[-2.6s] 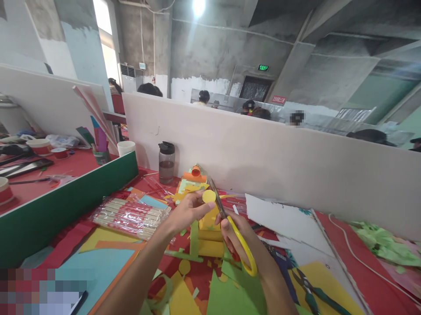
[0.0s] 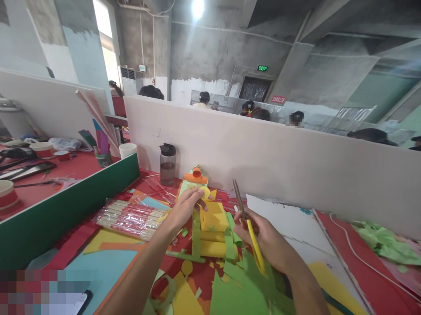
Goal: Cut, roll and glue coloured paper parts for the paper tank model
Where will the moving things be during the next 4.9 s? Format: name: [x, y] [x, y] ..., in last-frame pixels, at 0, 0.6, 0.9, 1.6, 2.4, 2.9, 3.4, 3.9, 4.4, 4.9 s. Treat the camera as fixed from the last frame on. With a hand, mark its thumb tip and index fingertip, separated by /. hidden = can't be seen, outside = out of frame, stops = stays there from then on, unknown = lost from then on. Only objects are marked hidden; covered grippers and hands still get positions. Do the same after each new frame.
yellow-handled scissors: [247, 223] [246, 258] [242, 289] [233, 308] [238, 312] stops
yellow paper sheet with star and circle cutouts: [209, 195] [193, 194] [171, 194] [153, 226] [162, 226] [158, 239] [148, 255] stops
rolled green paper tube: [232, 226] [232, 226] [232, 226] [232, 226] [232, 226] [230, 220] [234, 222] [231, 261] [247, 286] [237, 303]
left hand: [204, 188]/[212, 198] [185, 197]/[178, 209] [155, 181]/[160, 190] [162, 205]/[158, 212] [174, 224]/[164, 226] [183, 223]/[178, 227] [188, 228]/[185, 230] [218, 228]/[213, 225] [244, 252]/[242, 250] [251, 279]/[255, 281]
right hand: [232, 227]/[236, 224] [264, 277]/[244, 261] outside/[240, 292] [223, 289]/[219, 273] [239, 246]/[236, 249] [234, 227]/[231, 215] [237, 233]/[236, 214] [220, 264]/[222, 245] [230, 274]/[238, 277] outside

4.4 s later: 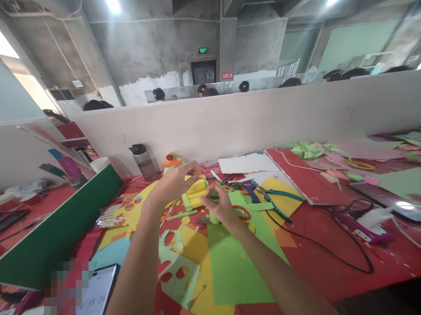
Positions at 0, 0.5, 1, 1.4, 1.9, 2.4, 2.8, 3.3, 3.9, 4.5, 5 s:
small yellow paper circle: hidden hidden [230, 191] [227, 192] [224, 193] [218, 193] [220, 193] [225, 193] [224, 193] [223, 191] hidden
rolled green paper tube: [212, 198] [210, 209] [226, 195] [225, 195] [222, 196] [220, 196] [222, 196] [224, 197] [223, 196] [224, 193] [233, 189]
left hand: [198, 176]/[198, 177] [206, 187]/[208, 187] [225, 197]/[224, 196] [224, 195]/[224, 196] [223, 197]/[228, 197] [220, 198]/[221, 199] [220, 198]/[220, 197] [219, 195]/[222, 196] [217, 198]/[221, 196] [219, 188]/[220, 190] [214, 189]/[211, 192]
right hand: [201, 196]/[208, 197] [200, 223]/[208, 218] [211, 195]/[218, 199] [210, 195]/[215, 196] [208, 195]/[210, 195] [208, 198]/[215, 201] [207, 197]/[214, 199] [210, 196]/[214, 195] [209, 196]/[214, 196] [210, 193]/[212, 191] [245, 170]/[239, 180]

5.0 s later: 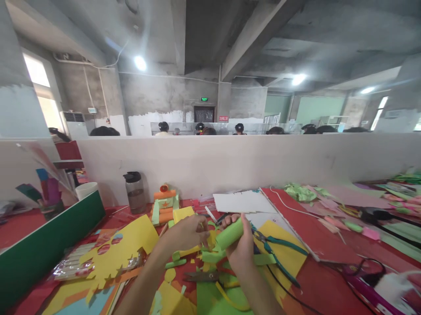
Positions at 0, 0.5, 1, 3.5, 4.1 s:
left hand: [208, 233]/[205, 236] [211, 239]/[209, 242] [209, 231]/[207, 235] [228, 233]/[220, 227] [225, 231]/[219, 227]
right hand: [242, 212]/[236, 223] [240, 224]/[235, 229] [232, 224]/[234, 229] [229, 213]/[226, 214] [226, 215]/[224, 212]

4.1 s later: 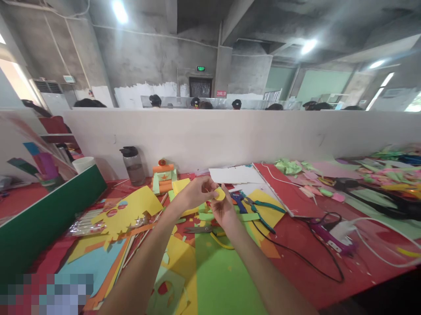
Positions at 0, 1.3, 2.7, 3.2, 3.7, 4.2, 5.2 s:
yellow-handled scissors: [210, 231] [210, 231] [211, 199] [208, 194] [209, 192] [209, 193] [213, 194]
small yellow paper circle: [220, 194] [193, 177] [192, 171] [196, 173] [197, 173] [197, 174] [201, 179]
rolled green paper tube: [219, 199] [181, 238] stops
left hand: [220, 194]/[215, 192] [194, 179]/[189, 179] [196, 170]/[193, 174] [199, 170]/[196, 174] [201, 171]/[198, 175] [200, 172]/[197, 177] [202, 178]/[200, 183]
right hand: [221, 183]/[219, 181] [194, 215]/[195, 206] [204, 208]/[204, 191] [199, 198]/[200, 192] [201, 195]/[199, 190] [202, 195]/[200, 190] [202, 197]/[206, 192]

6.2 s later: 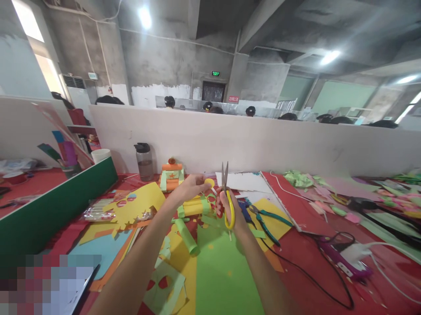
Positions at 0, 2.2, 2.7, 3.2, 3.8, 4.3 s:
small yellow paper circle: [209, 183] [210, 177] [208, 178] [204, 178] [211, 198] [211, 197]
left hand: [215, 185]/[207, 188] [215, 177]/[209, 181] [212, 179]/[206, 182] [213, 180]/[207, 185] [212, 189]/[207, 194] [210, 197]/[206, 200]

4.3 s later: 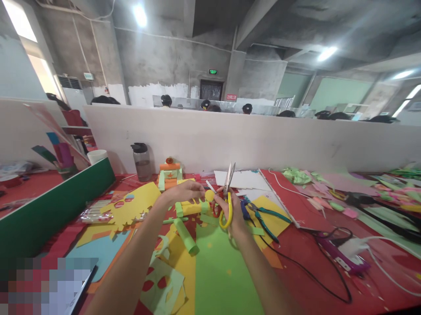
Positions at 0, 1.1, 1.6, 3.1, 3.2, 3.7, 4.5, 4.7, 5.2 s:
yellow-handled scissors: [228, 194] [229, 232] [230, 240] [225, 236] [225, 236] [225, 236] hidden hidden hidden
small yellow paper circle: [209, 196] hidden hidden [185, 208] [188, 209] [188, 205] stops
rolled green paper tube: [185, 236] [185, 236] [185, 236] [205, 201] [205, 201] [204, 205] [200, 211] stops
left hand: [208, 196]/[204, 198] [197, 194]/[194, 191] [185, 204]/[182, 204] [189, 209]/[187, 208] [192, 209]/[189, 209] [190, 205]/[187, 205] [187, 202]/[186, 199] stops
right hand: [215, 192]/[220, 192] [236, 239]/[225, 230] [225, 230]/[222, 225] [206, 199]/[210, 187] [204, 201]/[209, 188] [209, 200]/[214, 197] [197, 221]/[199, 213] [197, 222]/[197, 210] [196, 222]/[193, 211]

